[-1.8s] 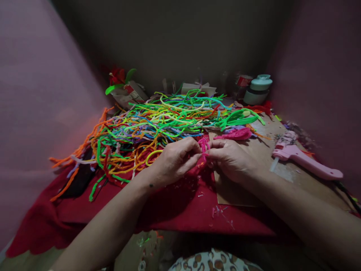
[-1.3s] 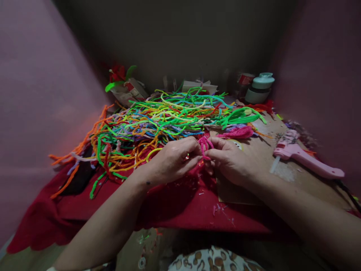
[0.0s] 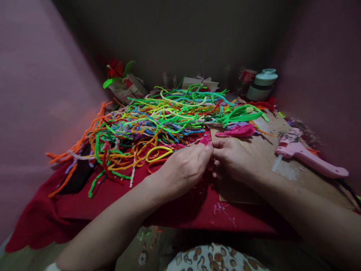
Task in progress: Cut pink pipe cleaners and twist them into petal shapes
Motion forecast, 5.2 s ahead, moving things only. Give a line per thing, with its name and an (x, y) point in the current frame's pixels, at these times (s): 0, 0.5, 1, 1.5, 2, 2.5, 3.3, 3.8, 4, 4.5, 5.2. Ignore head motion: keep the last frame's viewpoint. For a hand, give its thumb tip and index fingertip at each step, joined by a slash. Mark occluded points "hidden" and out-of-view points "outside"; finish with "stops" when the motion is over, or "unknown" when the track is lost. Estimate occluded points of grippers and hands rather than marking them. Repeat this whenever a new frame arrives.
left hand: (206, 160)/(210, 161) (211, 153)/(202, 136) (211, 151)/(207, 148) (204, 145)/(198, 147) (208, 148)/(201, 149) (207, 148)/(205, 147) (207, 150)/(204, 151) (209, 147)/(205, 149) (209, 148)/(206, 149) (209, 149)/(205, 154) (210, 148)/(202, 149)
right hand: (201, 154)/(209, 158) (201, 149)/(205, 155) (203, 147)/(207, 154) (207, 145)/(206, 151) (209, 140)/(212, 143) (206, 145)/(208, 150) (212, 134)/(214, 138) (210, 140)/(214, 133) (208, 142)/(212, 137) (208, 141)/(209, 143) (206, 142)/(207, 147)

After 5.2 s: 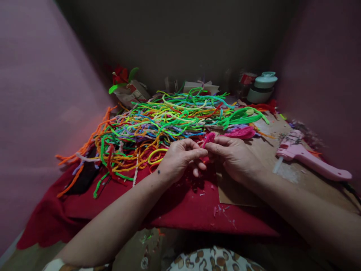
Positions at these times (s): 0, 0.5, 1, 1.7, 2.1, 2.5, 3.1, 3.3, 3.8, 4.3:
pink pipe cleaner petal: (208, 141) (199, 153) (198, 153) (200, 150) (201, 149) (201, 150) (201, 151) (207, 141) (207, 144) (211, 139)
left hand: (209, 150)/(201, 151) (203, 146)/(201, 149) (201, 149)/(199, 156) (203, 149)/(201, 154) (205, 149)/(205, 150) (205, 152)/(202, 157) (199, 142)/(200, 148) (206, 149)/(200, 151) (202, 156)/(202, 162) (210, 151)/(205, 154)
right hand: (205, 145)/(207, 150) (196, 159)/(197, 166) (196, 161)/(202, 168) (198, 158)/(203, 165) (198, 158)/(204, 165) (197, 162)/(201, 168) (198, 159)/(204, 165) (201, 147)/(212, 155) (201, 149)/(207, 157) (205, 142)/(209, 148)

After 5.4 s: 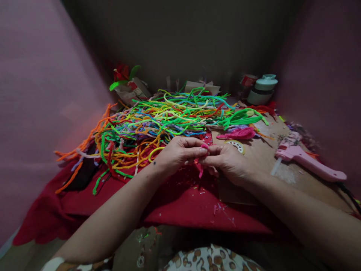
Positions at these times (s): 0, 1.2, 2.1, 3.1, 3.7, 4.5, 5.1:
pink pipe cleaner petal: (202, 154) (202, 162) (202, 157) (210, 142) (213, 144) (216, 144) (216, 141)
left hand: (209, 151)/(208, 152) (205, 149)/(206, 152) (198, 154)/(204, 154) (208, 148)/(202, 151) (204, 151)/(205, 153) (207, 153)/(207, 159) (205, 149)/(206, 153)
right hand: (199, 163)/(202, 164) (199, 163)/(210, 167) (203, 164)/(210, 167) (206, 147)/(210, 153) (204, 147)/(208, 154) (206, 145)/(206, 149) (209, 141)/(211, 148)

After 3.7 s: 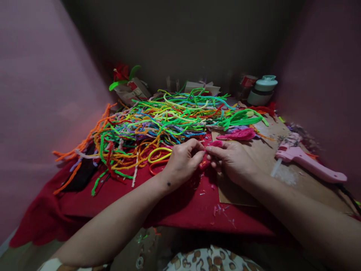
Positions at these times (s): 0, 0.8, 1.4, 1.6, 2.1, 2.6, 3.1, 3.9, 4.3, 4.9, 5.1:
pink pipe cleaner petal: (214, 145) (217, 144) (217, 142) (214, 143) (212, 143) (211, 142) (205, 136) (241, 132) (236, 128) (236, 132) (234, 131)
left hand: (204, 152)/(205, 153) (207, 154)/(208, 160) (205, 150)/(206, 153) (203, 145)/(209, 158) (209, 151)/(209, 163) (210, 148)/(205, 161) (201, 143)/(199, 150) (233, 132)/(233, 135) (237, 128)/(229, 133) (226, 133)/(222, 137) (223, 129)/(221, 131)
right hand: (205, 147)/(208, 155) (207, 145)/(207, 150) (210, 142)/(212, 149) (209, 143)/(209, 150) (210, 140)/(207, 149) (211, 140)/(209, 152) (207, 144)/(204, 149) (188, 176)/(197, 184) (185, 176)/(192, 182) stops

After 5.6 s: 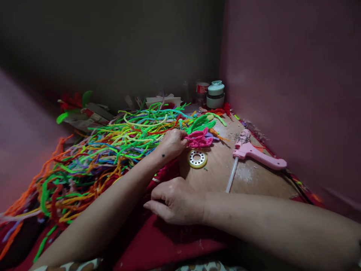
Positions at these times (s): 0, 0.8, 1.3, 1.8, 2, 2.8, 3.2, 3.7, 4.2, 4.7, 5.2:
pink pipe cleaner petal: (196, 138) (199, 142) (198, 143) (198, 146) stops
long pink pipe cleaner: hidden hidden hidden hidden hidden (159, 167) (151, 170) (133, 169) (152, 160) (153, 164) (145, 149)
left hand: (185, 140)/(187, 143) (193, 147)/(185, 148) (194, 148)/(187, 145) (189, 178)/(193, 181) (170, 191)/(177, 192) (137, 176)/(139, 175) (134, 172)/(135, 168) (108, 194)/(116, 180) (129, 181)/(133, 182) (126, 183)/(133, 183) (122, 175)/(130, 177)
right hand: (145, 208)/(156, 209) (146, 207)/(150, 208) (147, 206)/(151, 209) (152, 216)/(144, 217) (150, 231)/(152, 238) (138, 198)/(133, 192) (139, 201)/(133, 196) (137, 163)/(130, 166) (153, 144)/(149, 148) (163, 136)/(157, 140) (141, 152)/(145, 143)

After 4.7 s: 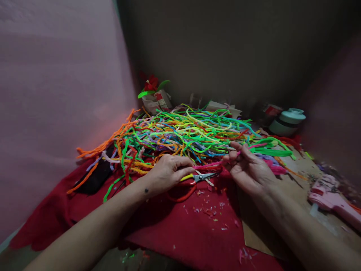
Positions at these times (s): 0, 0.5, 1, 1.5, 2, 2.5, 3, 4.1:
long pink pipe cleaner: (221, 163) (225, 148) (222, 161) (221, 162) (220, 161) (221, 161) (222, 161) (239, 167)
pink pipe cleaner: hidden hidden hidden hidden (192, 128) (184, 122) (183, 119) (218, 165)
left hand: (195, 170)/(196, 172) (197, 161)/(198, 166) (200, 186)/(194, 190) (184, 138)/(186, 140) (185, 128)/(190, 127) (182, 114)/(183, 118) (183, 111)/(182, 112) (213, 161)/(209, 162)
right hand: (241, 142)/(235, 144) (233, 150)/(226, 142) (216, 163)/(216, 164) (207, 173)/(205, 179) (204, 173)/(203, 183) (204, 175)/(203, 185) (203, 176)/(204, 186) (218, 163)/(212, 168)

